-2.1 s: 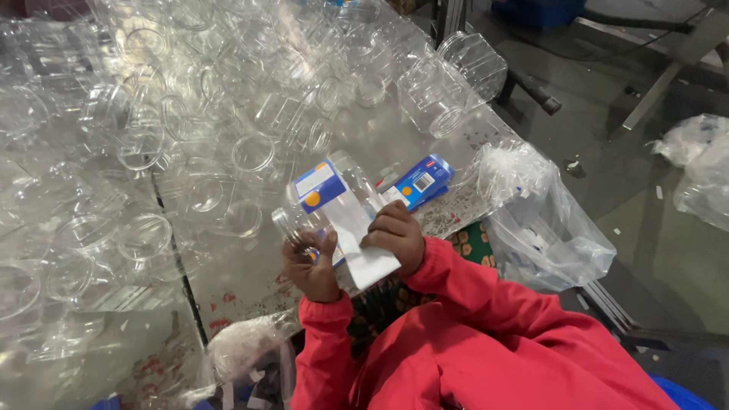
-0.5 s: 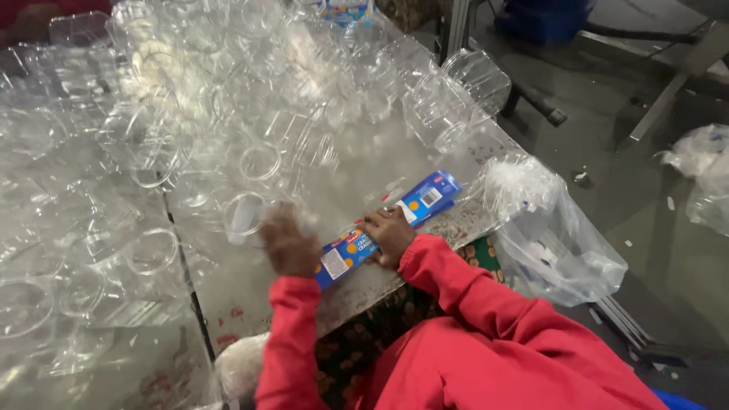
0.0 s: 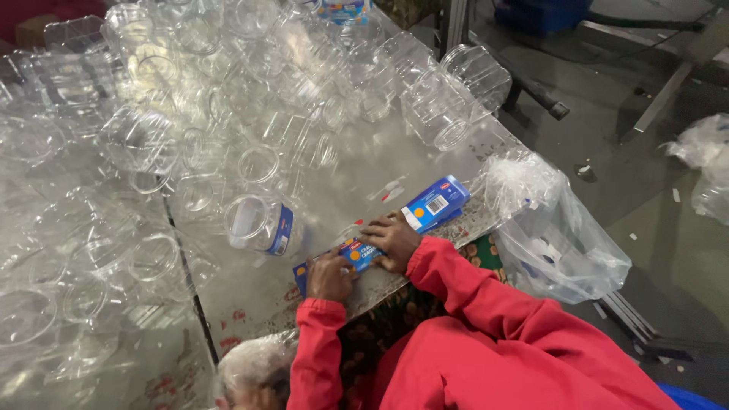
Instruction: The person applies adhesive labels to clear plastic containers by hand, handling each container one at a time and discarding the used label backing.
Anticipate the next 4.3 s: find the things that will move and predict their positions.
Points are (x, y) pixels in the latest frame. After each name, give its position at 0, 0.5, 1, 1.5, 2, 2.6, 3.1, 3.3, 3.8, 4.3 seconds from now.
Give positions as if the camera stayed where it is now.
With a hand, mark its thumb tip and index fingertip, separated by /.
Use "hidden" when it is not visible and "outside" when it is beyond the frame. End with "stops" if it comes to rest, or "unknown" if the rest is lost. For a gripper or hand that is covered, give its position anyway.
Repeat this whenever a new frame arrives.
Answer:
blue cracker label: (370, 239) (364, 245) (329, 264) (369, 289) (349, 282) (346, 270) (379, 335) (397, 319) (420, 306) (407, 295)
left hand: (349, 274)/(349, 264) (312, 269)/(315, 262) (335, 293)/(334, 281) (377, 280)/(369, 272) (383, 282)/(383, 280) (343, 270)/(347, 264) (341, 315)/(328, 287) (404, 315)/(403, 306) (423, 309)/(417, 297) (405, 285)/(406, 285)
right hand: (374, 265)/(360, 237) (367, 266)/(356, 246) (356, 298)/(351, 280) (397, 268)/(388, 258) (396, 280)/(377, 266) (398, 294)/(385, 277) (432, 310)/(428, 306) (434, 298)/(432, 292) (423, 294)/(425, 285) (415, 281)/(412, 273)

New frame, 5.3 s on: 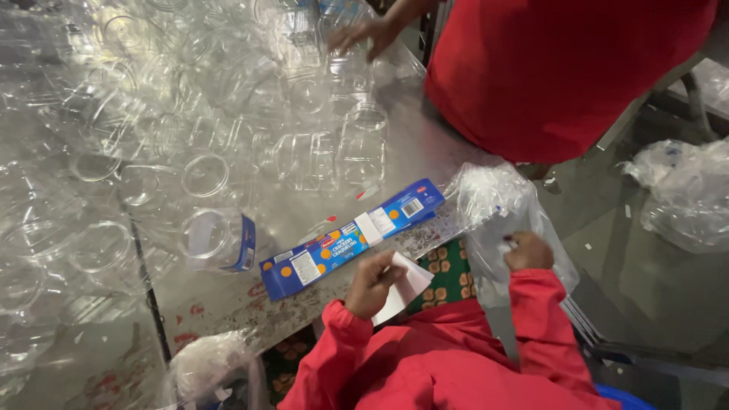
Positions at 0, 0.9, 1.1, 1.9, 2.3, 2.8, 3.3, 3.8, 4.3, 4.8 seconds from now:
clear plastic jar: hidden (366, 186) (338, 231) (342, 249) (340, 249) (349, 267) (343, 260) (326, 256) (357, 243) (368, 247)
blue cracker label: (401, 285) (451, 281) (430, 240) (350, 238) (346, 239) (348, 251) (320, 238) (345, 255) (368, 239) (372, 251)
left hand: (401, 272)/(405, 266) (372, 199)/(350, 165) (359, 262)/(331, 226) (306, 233)/(308, 238) (305, 237)/(307, 237) (314, 254)/(302, 225) (309, 270)/(297, 251) (326, 262)/(299, 265) (344, 266)/(329, 263) (353, 269)/(337, 272)
right hand: (506, 256)/(496, 239) (464, 242)/(460, 235) (434, 235)/(429, 230) (376, 232)/(359, 206) (377, 228)/(358, 207) (363, 256)/(357, 223) (342, 271)/(341, 229) (368, 264)/(382, 234) (371, 246)/(375, 240) (370, 240)/(369, 233)

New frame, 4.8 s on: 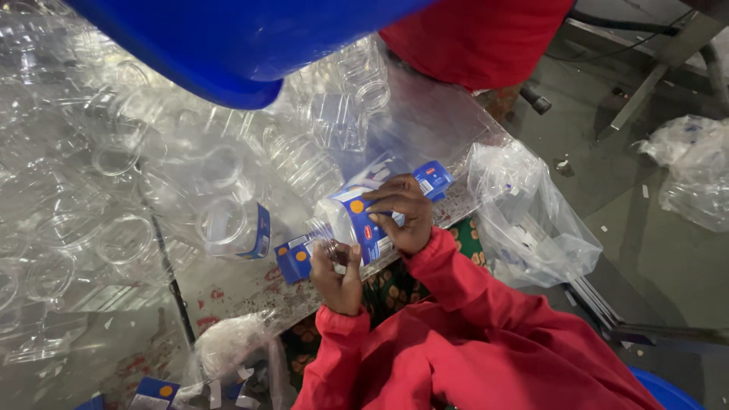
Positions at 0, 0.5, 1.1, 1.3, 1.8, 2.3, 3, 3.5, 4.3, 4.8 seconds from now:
clear plastic jar: (359, 211) (331, 217) (257, 222) (250, 224) (204, 217) stops
blue cracker label: (364, 216) (345, 211) (271, 218) (273, 220) (237, 224) stops
blue cracker label: hidden (401, 198) (393, 247) (395, 252) (377, 266) (387, 273) (379, 277) (383, 211) (391, 293) (417, 277)
left hand: (357, 246)/(341, 249) (345, 239)/(331, 254) (267, 219)/(246, 217) (282, 231)/(251, 207) (361, 257)/(356, 254) (382, 264)/(382, 254) (375, 258)/(375, 243) (368, 194)/(366, 196) (381, 245)/(380, 219) (421, 298)/(422, 259)
right hand: (371, 216)/(369, 209) (369, 231)/(372, 193) (393, 246)/(381, 230) (399, 244)/(384, 240) (386, 236)/(375, 227) (382, 250)/(378, 235) (399, 243)/(387, 232) (392, 259)/(389, 223) (432, 294)/(428, 290) (446, 280)/(441, 268)

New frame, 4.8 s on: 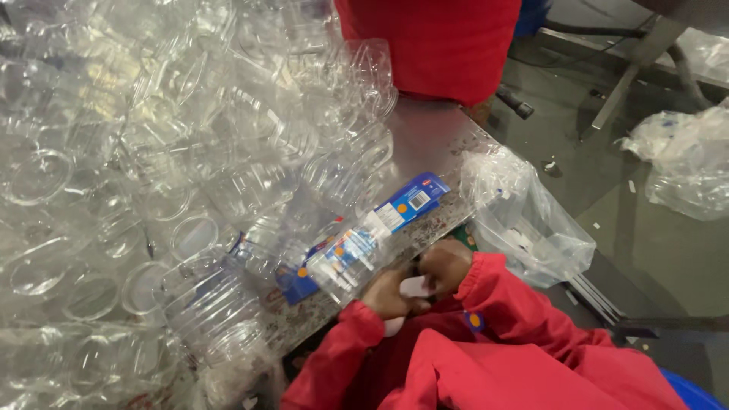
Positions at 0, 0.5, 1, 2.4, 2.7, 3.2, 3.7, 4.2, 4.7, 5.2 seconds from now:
clear plastic jar: (347, 260) (347, 260) (347, 260) (347, 260) (332, 236) (347, 249) (361, 256) (363, 250) (365, 250) (354, 232)
blue cracker label: (412, 288) (421, 272) (419, 273) (407, 286) (401, 277) (448, 273) (377, 259) (371, 255) (365, 253) (322, 203)
left hand: (418, 309)/(416, 270) (414, 280)/(410, 266) (422, 280)/(416, 268) (410, 278)/(409, 278) (347, 255)/(336, 218) (379, 264)/(337, 230) (332, 252)/(331, 260) (326, 247)/(331, 252) (331, 246)/(332, 242) (309, 253)/(298, 214)
right hand: (441, 289)/(435, 278) (440, 262)/(437, 250) (417, 270)/(422, 262) (453, 234)/(451, 216) (434, 256)/(422, 244) (454, 226)/(445, 221) (381, 253)/(382, 238) (391, 250)/(379, 223) (395, 240)/(381, 217) (366, 260)/(360, 201)

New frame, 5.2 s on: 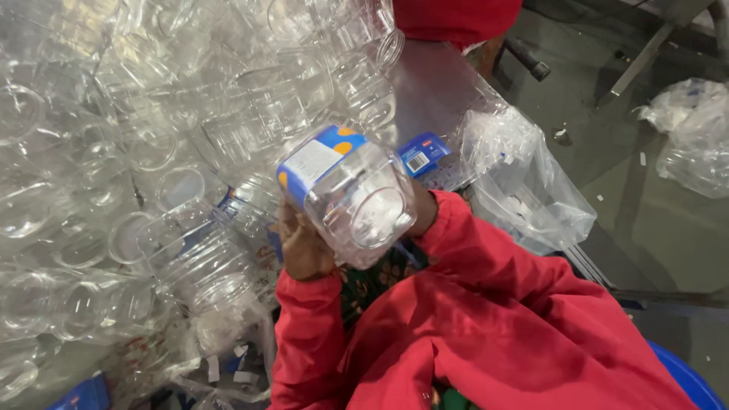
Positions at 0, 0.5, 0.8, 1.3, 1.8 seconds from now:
clear plastic jar: (347, 196) (309, 183) (329, 190) (335, 214) (277, 363)
clear plastic jar: (256, 211) (256, 211) (256, 211) (256, 211) (248, 232)
blue cracker label: (321, 163) (302, 178) (335, 184) (346, 207) (286, 371)
left hand: (305, 214)/(296, 173) (309, 222)/(290, 228) (338, 228)/(314, 233) (340, 231)/(325, 245) (256, 324)/(248, 320)
right hand: (364, 226)/(362, 163) (344, 227)/(375, 134) (359, 212)/(360, 198) (349, 207)/(360, 198) (260, 248)/(215, 204)

